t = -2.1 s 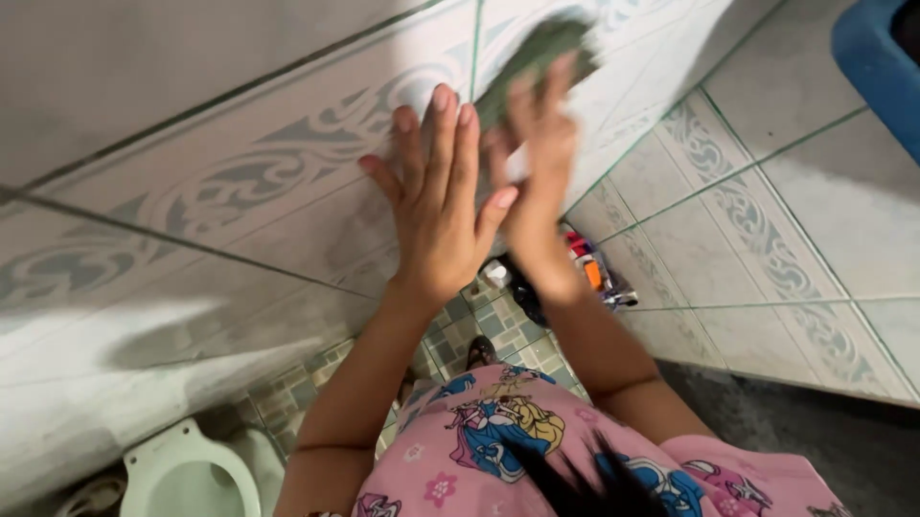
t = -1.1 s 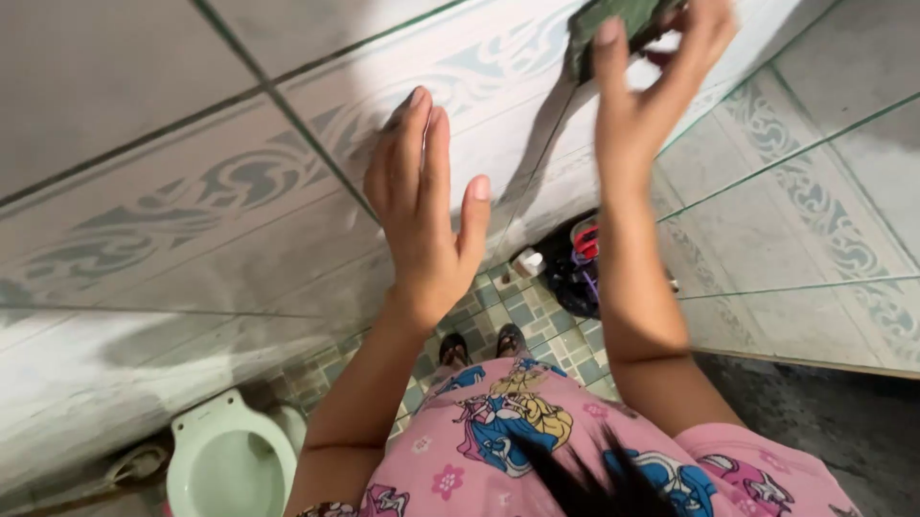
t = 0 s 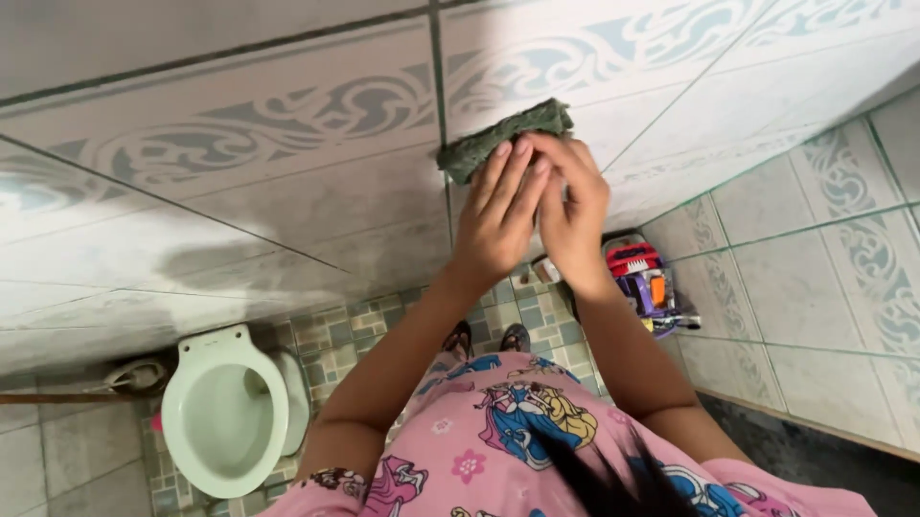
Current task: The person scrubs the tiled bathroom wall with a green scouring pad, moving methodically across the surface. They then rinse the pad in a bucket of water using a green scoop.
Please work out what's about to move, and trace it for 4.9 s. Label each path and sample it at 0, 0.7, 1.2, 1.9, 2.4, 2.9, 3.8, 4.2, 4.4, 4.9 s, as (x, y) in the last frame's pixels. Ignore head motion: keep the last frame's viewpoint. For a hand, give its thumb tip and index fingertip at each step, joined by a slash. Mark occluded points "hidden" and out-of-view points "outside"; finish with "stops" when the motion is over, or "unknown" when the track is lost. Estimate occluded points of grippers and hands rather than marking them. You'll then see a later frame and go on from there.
green scouring pad: (505, 139) (515, 83) (538, 117) (552, 181) (471, 207) (424, 195) (429, 216) (387, 114) (387, 170) (325, 113)
left hand: (529, 185)/(539, 150) (551, 157)/(557, 107) (568, 198)/(574, 144) (580, 217)/(597, 180) (504, 227)/(505, 193) (471, 218)/(470, 183) (451, 245)/(460, 215) (426, 177)/(420, 138) (425, 221)/(405, 181) (373, 198)/(341, 150)
right hand: (547, 160)/(535, 136) (566, 162)/(574, 117) (575, 187)/(596, 135) (589, 188)/(607, 163) (476, 235)/(510, 182) (434, 241)/(470, 188) (442, 243)/(482, 196) (400, 247)/(428, 133) (373, 250)/(379, 174) (318, 257)/(338, 155)

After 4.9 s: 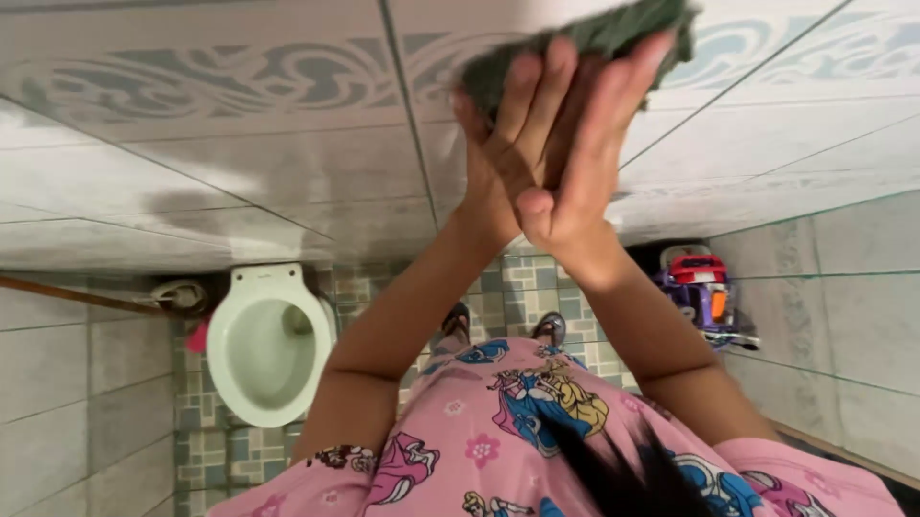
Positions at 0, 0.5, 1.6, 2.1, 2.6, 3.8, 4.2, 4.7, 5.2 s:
green scouring pad: (578, 55) (498, 98) (463, 144) (479, 150) (538, 184) (345, 44) (368, 132) (385, 163) (300, 122)
left hand: (570, 156)/(563, 98) (510, 165)/(499, 126) (504, 147)/(488, 119) (526, 138)/(518, 103) (544, 217)/(549, 185) (419, 183)/(410, 133) (393, 182)/(387, 139) (396, 193)/(404, 161) (339, 169)/(309, 124)
right hand: (532, 207)/(602, 102) (471, 224)/(509, 134) (430, 225)/(481, 135) (454, 227)/(508, 148) (505, 239)/(552, 189) (332, 201)/(404, 114) (317, 218)/(381, 140) (334, 233)/(398, 166) (269, 222)/(314, 137)

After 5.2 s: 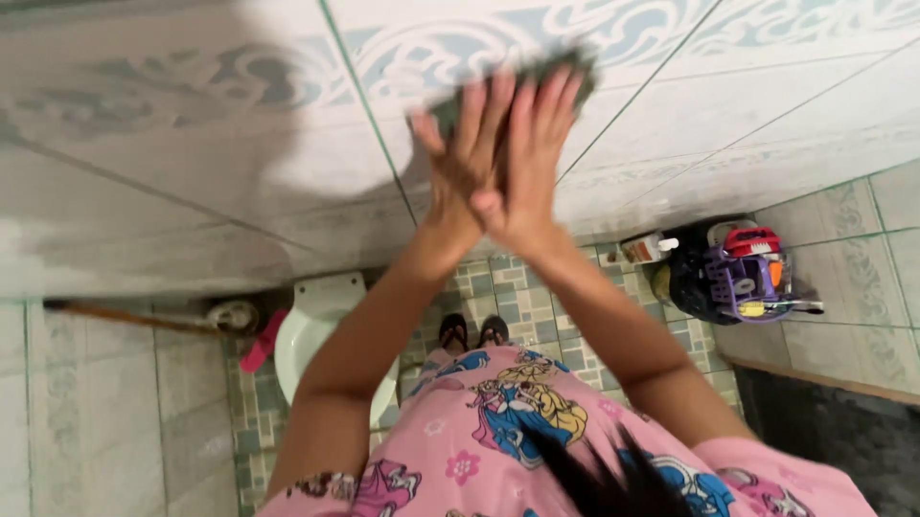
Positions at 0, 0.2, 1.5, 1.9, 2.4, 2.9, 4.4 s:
green scouring pad: (510, 95) (499, 91) (396, 47) (467, 78) (306, 74) (374, 67) outside
left hand: (523, 142)/(517, 97) (519, 127)/(508, 78) (453, 78)/(448, 37) (468, 113)/(488, 80) (360, 99)/(370, 65) (448, 111)/(439, 74) (433, 27)/outside
right hand: (479, 194)/(532, 105) (478, 191)/(525, 87) (468, 204)/(500, 144) (454, 195)/(494, 142) (442, 187)/(486, 139) (438, 184)/(481, 136) (431, 182)/(465, 125)

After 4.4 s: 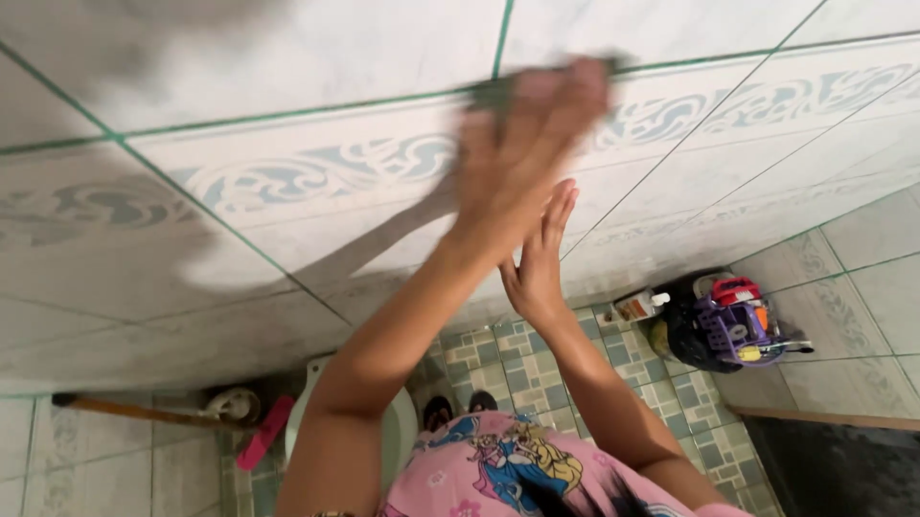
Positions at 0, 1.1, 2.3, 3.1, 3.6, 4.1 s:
green scouring pad: (543, 89) (404, 157) (395, 168) (364, 177) (336, 179) (289, 219)
left hand: (514, 119)/(570, 77) (450, 180)/(452, 147) (407, 190)/(380, 165) (379, 209)/(368, 180) (363, 199)/(363, 173) (348, 221)/(347, 199)
right hand: (493, 240)/(527, 191) (504, 231)/(537, 188) (447, 226)/(486, 174) (420, 220)/(485, 171) (422, 217)/(490, 170) (431, 228)/(501, 184)

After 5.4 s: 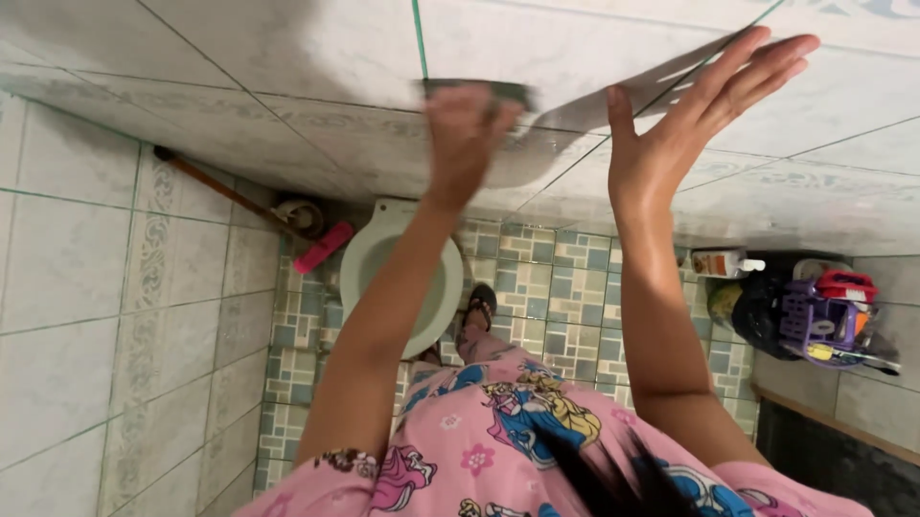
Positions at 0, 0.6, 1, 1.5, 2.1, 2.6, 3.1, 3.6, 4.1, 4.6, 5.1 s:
green scouring pad: (476, 95) (485, 104) (511, 103) (501, 46) (415, 75) (377, 100) (340, 97) (257, 9) outside (205, 19) (210, 78)
left hand: (496, 113)/(507, 98) (511, 112)/(526, 96) (507, 114)/(533, 93) (483, 91)/(506, 61) (406, 91)/(421, 60) (373, 107)/(384, 79) (334, 107)/(339, 74) (274, 61)/(254, 23) (223, 31)/outside (225, 60)/(196, 25) (228, 102)/(190, 66)

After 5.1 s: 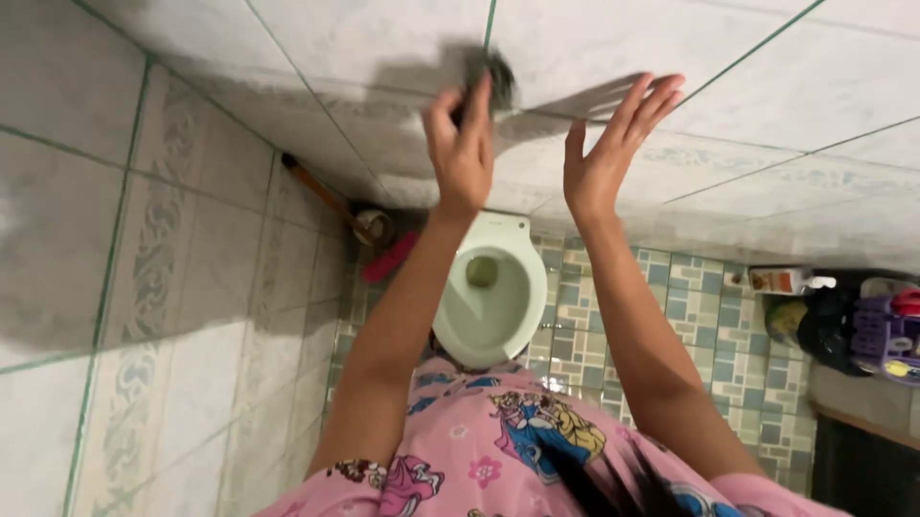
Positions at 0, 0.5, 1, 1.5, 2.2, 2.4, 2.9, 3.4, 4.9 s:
green scouring pad: (486, 86) (511, 10) (475, 108) (468, 102) (456, 60) (421, 69) (357, 53) (344, 4) (501, 47)
left hand: (483, 109)/(485, 75) (461, 46)/outside (384, 31)/outside (355, 49)/outside (343, 61)/(328, 13) (297, 60)/(282, 28) (279, 65)/(262, 31) (276, 75)/(254, 41) (340, 71)/(324, 39)
right hand: (582, 111)/(646, 78) (481, 70)/(492, 25) (458, 114)/(465, 82) (455, 105)/(464, 82) (435, 76)/(442, 56) (414, 61)/(419, 44) (345, 64)/(341, 47) (324, 38)/(315, 17) (490, 60)/(499, 50)

